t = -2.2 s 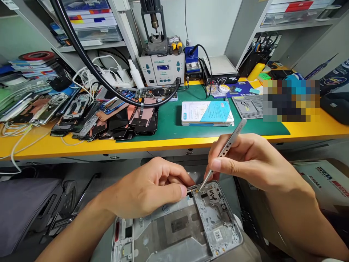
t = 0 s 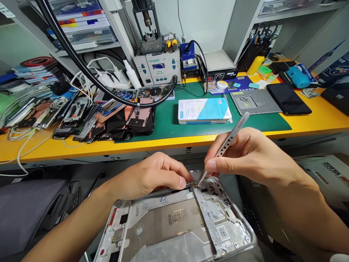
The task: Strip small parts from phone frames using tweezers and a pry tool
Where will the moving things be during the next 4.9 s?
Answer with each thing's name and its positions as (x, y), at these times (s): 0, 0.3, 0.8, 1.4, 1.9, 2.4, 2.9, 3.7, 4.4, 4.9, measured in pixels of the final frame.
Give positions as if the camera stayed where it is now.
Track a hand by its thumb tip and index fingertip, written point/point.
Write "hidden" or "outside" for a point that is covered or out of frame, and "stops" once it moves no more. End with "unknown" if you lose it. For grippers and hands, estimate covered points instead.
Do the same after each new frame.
metal tweezers: (225, 147) (227, 149) (224, 152) (223, 151) (227, 154) (229, 153) (256, 121) (216, 145) (218, 156) (219, 157)
silver phone frame: (174, 222) (176, 229) (176, 231) (177, 229) (177, 231) (179, 229) (182, 199) (193, 168) (189, 168) (190, 169)
left hand: (190, 189)/(192, 196) (191, 191)/(190, 201) (193, 194)/(190, 205) (190, 195)/(191, 200) (188, 196)/(191, 200) (190, 194)/(193, 201) (183, 167)/(189, 169) (179, 154)/(181, 152) stops
right hand: (205, 169)/(210, 167) (207, 182)/(211, 174) (207, 186)/(209, 176) (203, 178)/(208, 176) (209, 181)/(211, 179) (207, 178)/(210, 179) (247, 118)/(243, 133) (190, 159)/(187, 150) (186, 166)/(194, 173) (187, 168)/(195, 174)

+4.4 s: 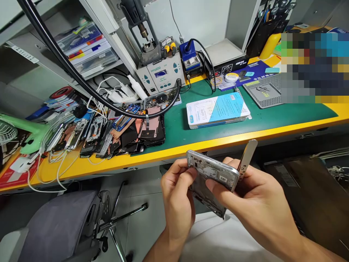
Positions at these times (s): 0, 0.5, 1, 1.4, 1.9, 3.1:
metal tweezers: (244, 167) (246, 168) (245, 162) (234, 143) (292, 196) (269, 214)
silver phone frame: (210, 183) (212, 185) (214, 183) (214, 189) (212, 201) (213, 209)
left hand: (194, 167)/(199, 168) (194, 168)/(199, 168) (195, 166)/(201, 164) (200, 169)/(204, 169) (198, 173)/(202, 171) (197, 179)/(202, 182)
right hand: (207, 182)/(218, 189) (208, 184)/(219, 190) (210, 179)/(214, 175) (230, 150)/(222, 154) (249, 198)/(242, 179) (232, 199)/(219, 200)

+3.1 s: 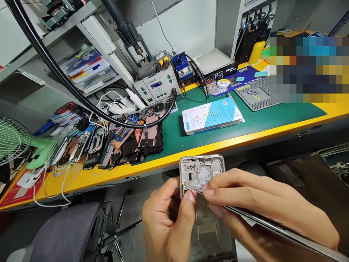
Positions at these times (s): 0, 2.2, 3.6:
metal tweezers: (251, 217) (259, 199) (236, 214)
silver phone frame: (207, 215) (205, 197) (197, 213)
left hand: (191, 187)/(198, 189) (202, 179)/(202, 166) (193, 183)/(198, 165)
right hand: (221, 204)/(207, 206) (212, 189)/(204, 182) (207, 195)/(194, 202)

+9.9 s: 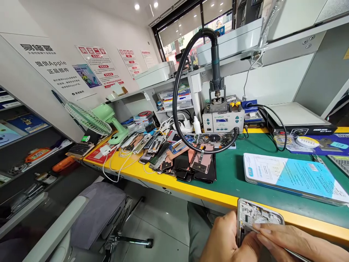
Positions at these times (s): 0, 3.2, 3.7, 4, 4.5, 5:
metal tweezers: hidden hidden hidden hidden (316, 221) outside
blue phone frame: (141, 143) (147, 137) (145, 132) (144, 141) (218, 191) (230, 204)

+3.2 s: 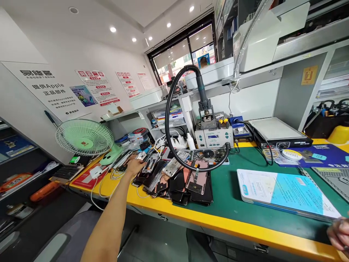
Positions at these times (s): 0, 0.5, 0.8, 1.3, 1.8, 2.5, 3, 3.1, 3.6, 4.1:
metal tweezers: hidden hidden hidden (307, 247) outside (341, 236) (316, 209) (323, 212) outside (346, 256)
blue phone frame: (142, 156) (140, 151) (138, 162) (221, 217) (239, 235) outside (268, 207) (267, 197) (249, 217) (262, 250)
left hand: (148, 160)/(145, 158) (137, 158)/(133, 156) (133, 177)/(133, 172) (195, 235)/(200, 226) (221, 259)/(228, 255) (257, 236)/outside unknown

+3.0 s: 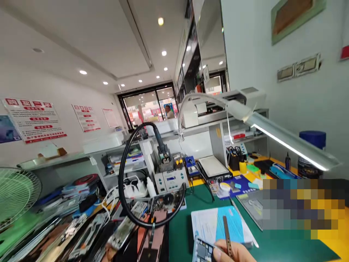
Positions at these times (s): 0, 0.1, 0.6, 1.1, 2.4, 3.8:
metal tweezers: (228, 240) (231, 241) (247, 248) outside outside outside
blue phone frame: (204, 253) (200, 242) outside outside outside outside

